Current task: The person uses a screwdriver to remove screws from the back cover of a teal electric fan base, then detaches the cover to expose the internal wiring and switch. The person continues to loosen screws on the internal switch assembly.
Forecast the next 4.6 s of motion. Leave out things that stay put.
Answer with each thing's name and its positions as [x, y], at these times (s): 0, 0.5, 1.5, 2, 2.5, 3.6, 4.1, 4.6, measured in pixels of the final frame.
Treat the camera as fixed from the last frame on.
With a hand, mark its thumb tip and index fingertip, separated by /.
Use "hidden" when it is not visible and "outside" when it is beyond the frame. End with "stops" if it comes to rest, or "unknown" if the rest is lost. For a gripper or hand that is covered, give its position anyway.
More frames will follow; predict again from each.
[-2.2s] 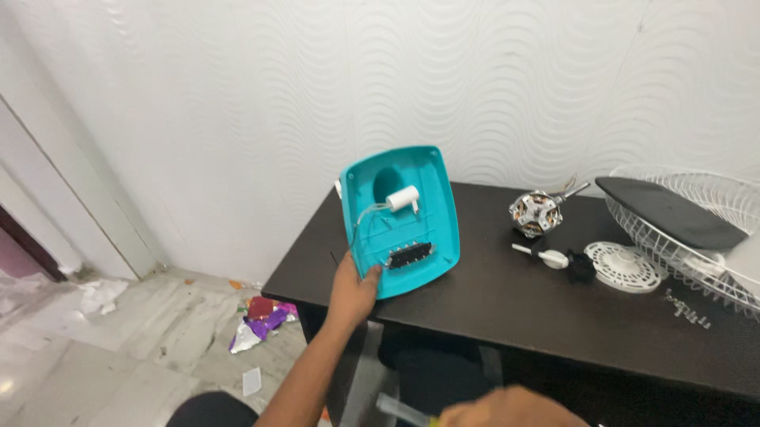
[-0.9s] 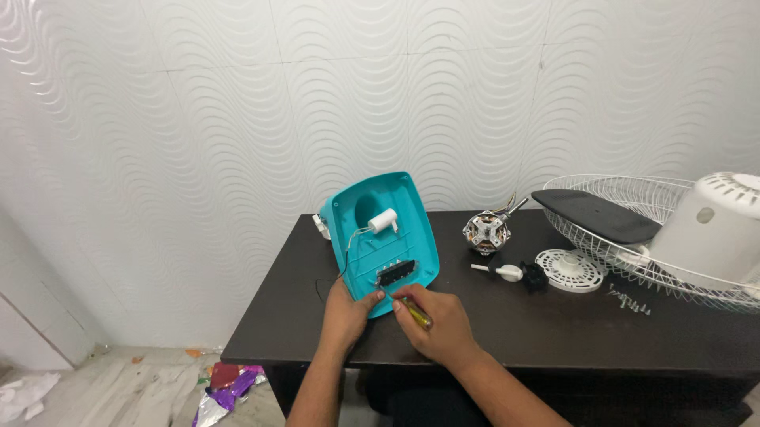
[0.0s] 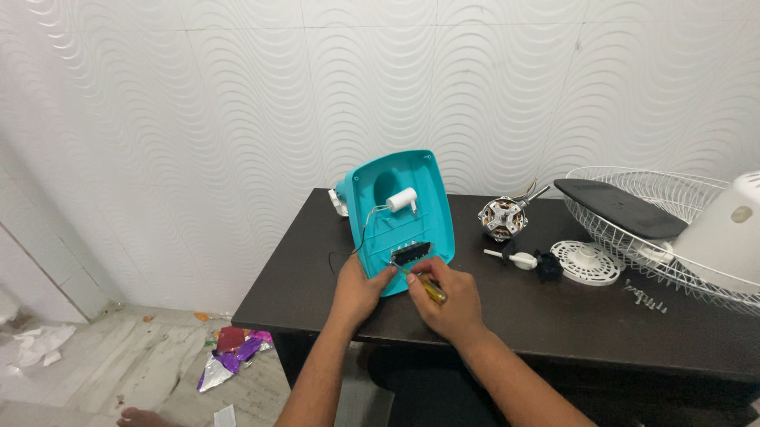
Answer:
yellow-handled screwdriver: [424, 283] [425, 286] [422, 294] [431, 287] [428, 294] [445, 282] [425, 286] [410, 295]
right hand: [410, 277]/[415, 272] [410, 276]/[415, 271] [409, 290]/[413, 281] [413, 284]/[418, 274] [410, 289]/[408, 280] [437, 280]/[429, 270] [432, 284]/[418, 275] [421, 281]/[415, 269]

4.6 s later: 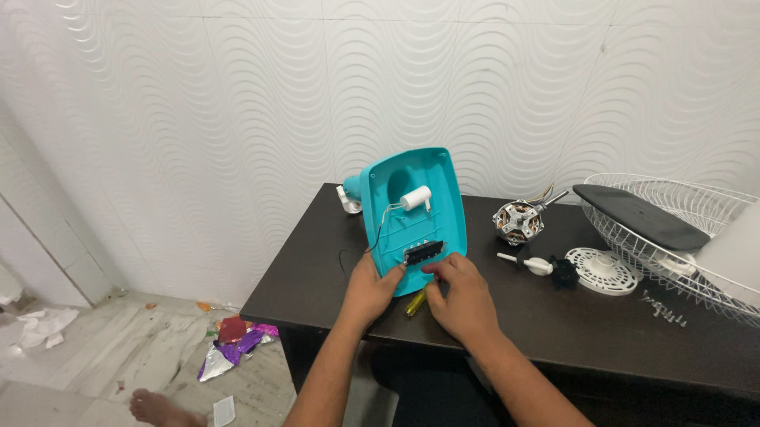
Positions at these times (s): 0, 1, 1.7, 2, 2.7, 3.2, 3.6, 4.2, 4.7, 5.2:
right hand: [432, 284]/[426, 271] [407, 274]/[412, 264] stops

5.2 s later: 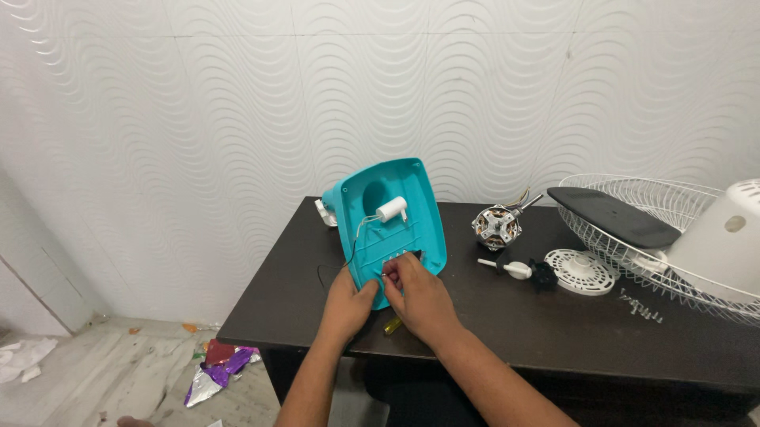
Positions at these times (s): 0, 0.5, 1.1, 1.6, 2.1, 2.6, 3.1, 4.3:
small metal screw: [384, 276] [394, 278] [424, 266] [556, 325] [637, 332] [640, 334] [643, 332] [642, 320]
right hand: [384, 282]/[390, 271] [393, 279]/[400, 275] [428, 271]/[426, 259] [556, 330]/[564, 325] [638, 338]/[645, 331] [628, 376]/[631, 350] [611, 362]/[633, 339] [585, 345]/[632, 329]

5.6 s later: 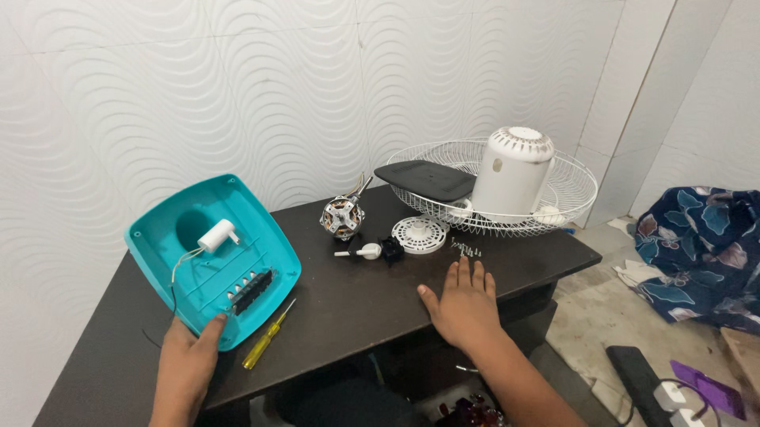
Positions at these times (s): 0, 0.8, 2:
left hand: [220, 320]/[209, 313] [225, 315]/[217, 302] [205, 332]/[199, 309]
right hand: [424, 292]/[458, 267] [418, 299]/[436, 273] [245, 321]/[228, 294]

